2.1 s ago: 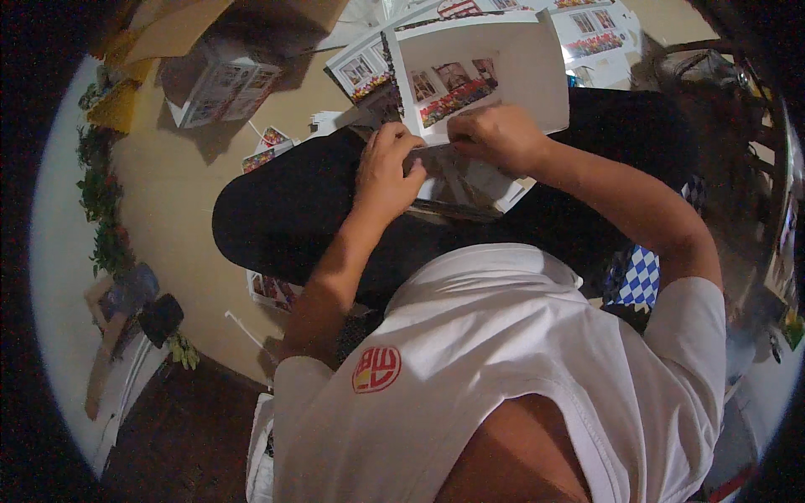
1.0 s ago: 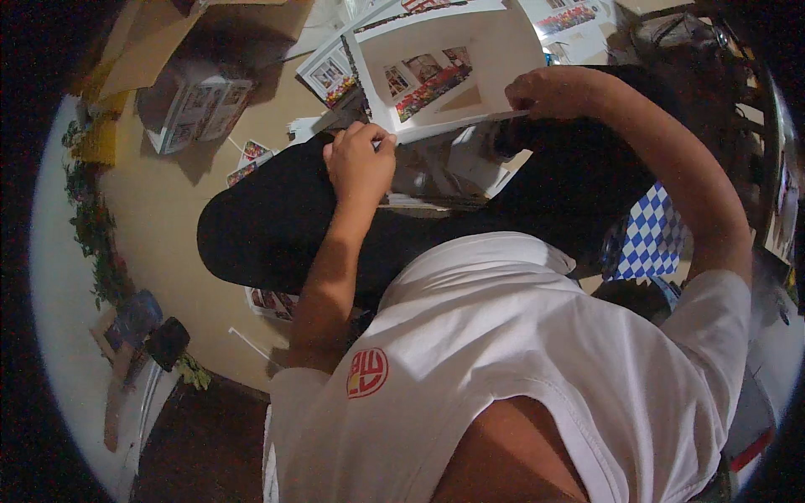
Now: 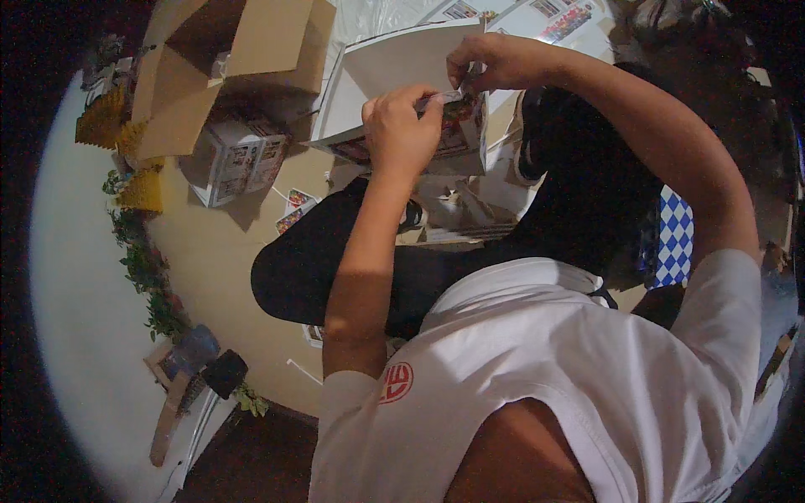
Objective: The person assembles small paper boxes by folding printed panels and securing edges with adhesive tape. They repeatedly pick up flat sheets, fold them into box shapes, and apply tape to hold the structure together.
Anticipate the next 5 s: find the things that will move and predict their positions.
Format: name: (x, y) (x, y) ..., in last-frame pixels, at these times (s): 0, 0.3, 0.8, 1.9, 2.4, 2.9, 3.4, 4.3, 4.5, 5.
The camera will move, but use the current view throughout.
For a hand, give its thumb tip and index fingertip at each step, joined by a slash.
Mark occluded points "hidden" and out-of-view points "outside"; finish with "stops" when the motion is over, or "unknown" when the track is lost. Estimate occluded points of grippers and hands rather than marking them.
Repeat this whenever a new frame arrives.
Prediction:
white printed paper house box: (405, 98) (399, 93) (396, 94) (414, 102) (411, 109) (408, 102) (404, 100) (445, 151) (453, 145) (452, 146)
left hand: (442, 101)/(435, 98) (444, 86)/(437, 84) (442, 97)/(432, 89) (470, 132)/(458, 127) (468, 147)/(462, 138) (442, 108)/(433, 106) (441, 105)/(433, 102) (386, 219)/(385, 206) (387, 198)/(383, 188) (383, 164)/(380, 160)
right hand: (474, 92)/(463, 85) (462, 88)/(458, 79) (457, 88)/(456, 79) (483, 125)/(475, 112) (507, 124)/(496, 118) (470, 112)/(464, 103) (471, 103)/(466, 92) (515, 191)/(514, 182) (501, 207)/(502, 194) (501, 210)/(504, 200)

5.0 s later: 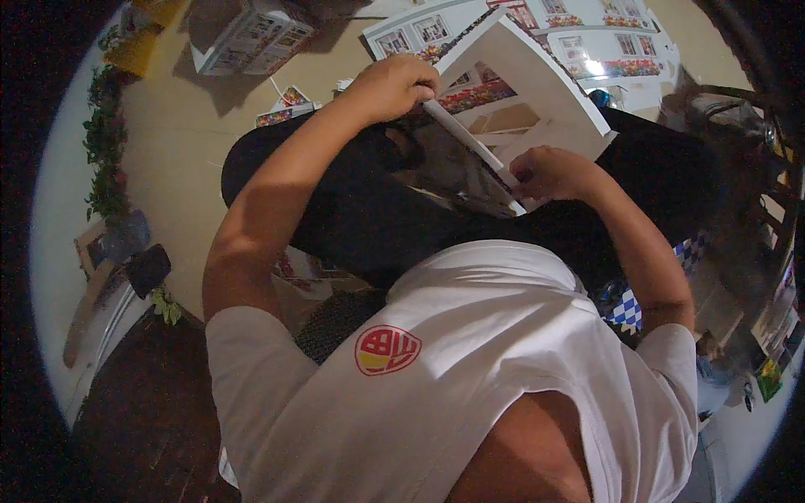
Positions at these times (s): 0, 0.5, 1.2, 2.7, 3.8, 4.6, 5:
white printed paper house box: (509, 113) (502, 117) (508, 117) (514, 111) (491, 111) (488, 101) (486, 100)
left hand: (430, 95)/(428, 90) (426, 87)/(423, 79) (443, 114)/(444, 105) (416, 87)/(455, 67) (457, 176)/(455, 172) (449, 170)/(444, 170) (454, 169)/(444, 164)
right hand: (523, 193)/(527, 186) (507, 187)/(506, 178) (494, 157)/(494, 154) (496, 181)/(500, 146) (502, 175)/(505, 165) (565, 156)/(568, 151) (560, 147)/(576, 138)

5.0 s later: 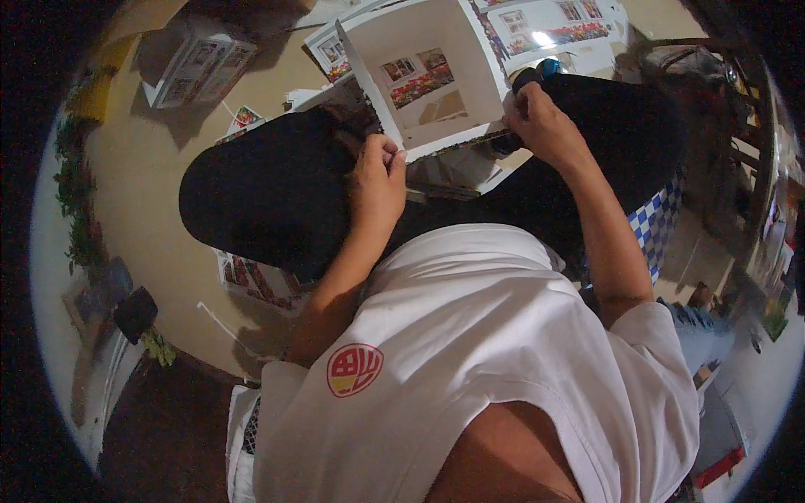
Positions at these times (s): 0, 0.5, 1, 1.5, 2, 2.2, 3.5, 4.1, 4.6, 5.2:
left hand: (403, 155)/(392, 152) (407, 156)/(398, 151) (415, 154)/(410, 139) (417, 151)/(372, 92) stops
right hand: (510, 115)/(524, 104) (495, 148)/(469, 121) (478, 144)/(469, 116) (385, 90)/(392, 89) (389, 94)/(397, 95) (390, 94)/(397, 95) (406, 122)/(414, 115) (407, 132)/(410, 122) (410, 140)/(416, 131) (497, 107)/(498, 64)

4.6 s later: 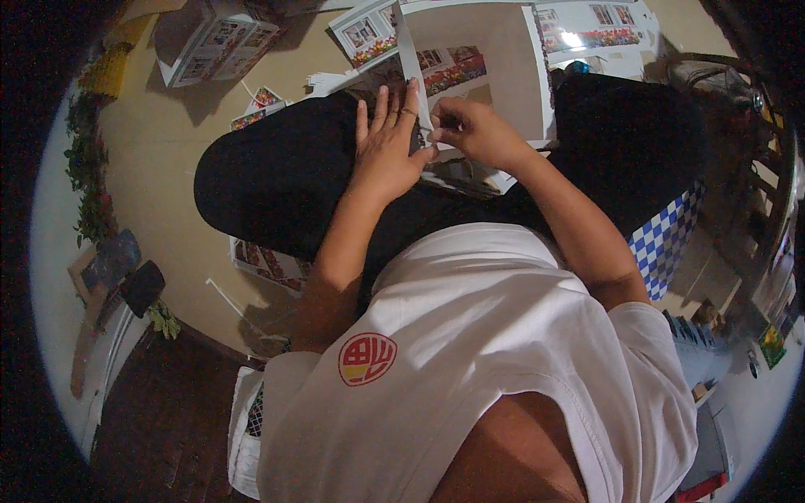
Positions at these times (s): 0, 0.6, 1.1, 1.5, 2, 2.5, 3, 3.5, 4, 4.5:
white printed paper house box: (472, 83) (463, 79) (469, 73) (466, 78) (429, 49) (438, 23) (440, 20) (442, 21) (446, 25) (468, 7)
left hand: (429, 148)/(411, 83) (425, 147)/(407, 82) (445, 145)/(458, 98) (532, 141)/(527, 133) (528, 94)/(520, 92) (516, 60)/(512, 65) (518, 62)/(513, 68) (518, 63)/(512, 68) (513, 64)/(505, 70) (512, 63)/(510, 62)
right hand: (437, 135)/(443, 126) (528, 111)/(533, 68) (546, 133)/(551, 111) (541, 133)/(548, 114) (535, 90)/(531, 77) (520, 68)/(520, 63) (528, 66)/(528, 63) (525, 62)/(525, 63) (732, 127)/(733, 113) (578, 115)/(583, 108)

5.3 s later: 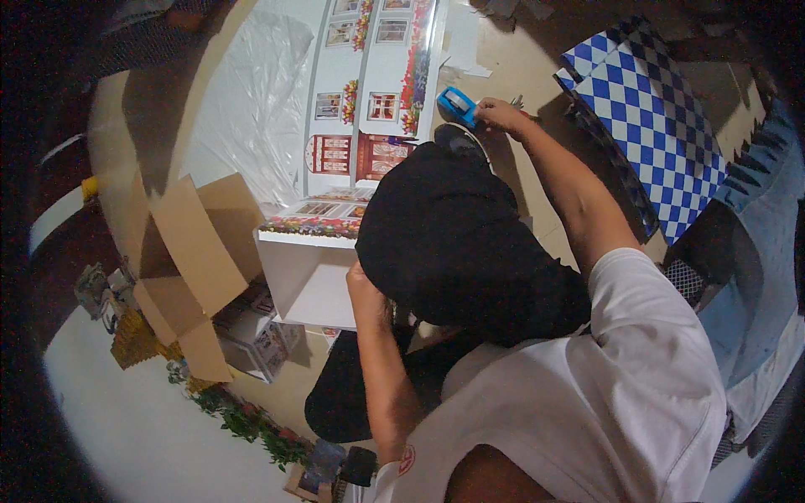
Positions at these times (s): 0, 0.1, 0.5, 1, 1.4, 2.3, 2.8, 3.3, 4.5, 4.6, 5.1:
white printed paper house box: (314, 262) (315, 261) (314, 261) (329, 268) (328, 273) (335, 254) (337, 254) (338, 252) (348, 259) (351, 264) (342, 275)
left hand: (386, 252)/(388, 243) (386, 251)/(388, 242) (386, 251)/(386, 238) (389, 248)/(396, 250) (393, 240)/(398, 242) (398, 226)/(403, 224) (398, 224)/(401, 213) (400, 221)/(404, 216) (401, 245)/(405, 243) (404, 253)/(408, 251) (357, 225)/(357, 221)
right hand: (475, 113)/(478, 116) (480, 117)/(481, 120) (484, 121)/(485, 123) (480, 113)/(482, 115) (348, 216)/(345, 185) (389, 216)/(397, 202) (386, 221)/(399, 198) (391, 212)/(411, 196) (408, 255)/(417, 238) (377, 231)/(376, 202) (339, 200)/(329, 193)

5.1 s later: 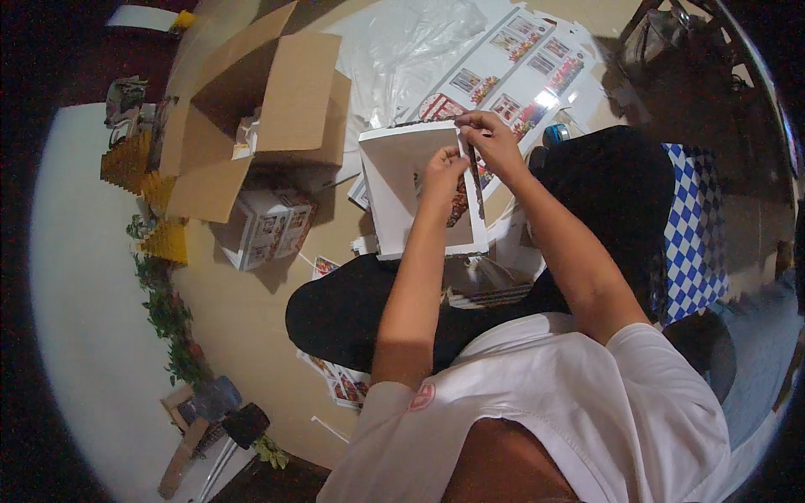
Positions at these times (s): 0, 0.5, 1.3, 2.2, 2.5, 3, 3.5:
white printed paper house box: (421, 189) (424, 182) (426, 184) (427, 184) (437, 180) (422, 183) (422, 184)
left hand: (468, 156)/(468, 155) (461, 124)/(461, 126) (464, 125)/(460, 126) (459, 129)/(458, 130) (460, 131)/(457, 139) (446, 140)/(444, 147) (447, 141)/(446, 147)
right hand: (467, 130)/(463, 121) (472, 126)/(474, 115) (482, 132)/(478, 121) (582, 89)/(586, 56) (596, 153)/(597, 144) (563, 157)/(565, 156) (566, 161)/(564, 164)

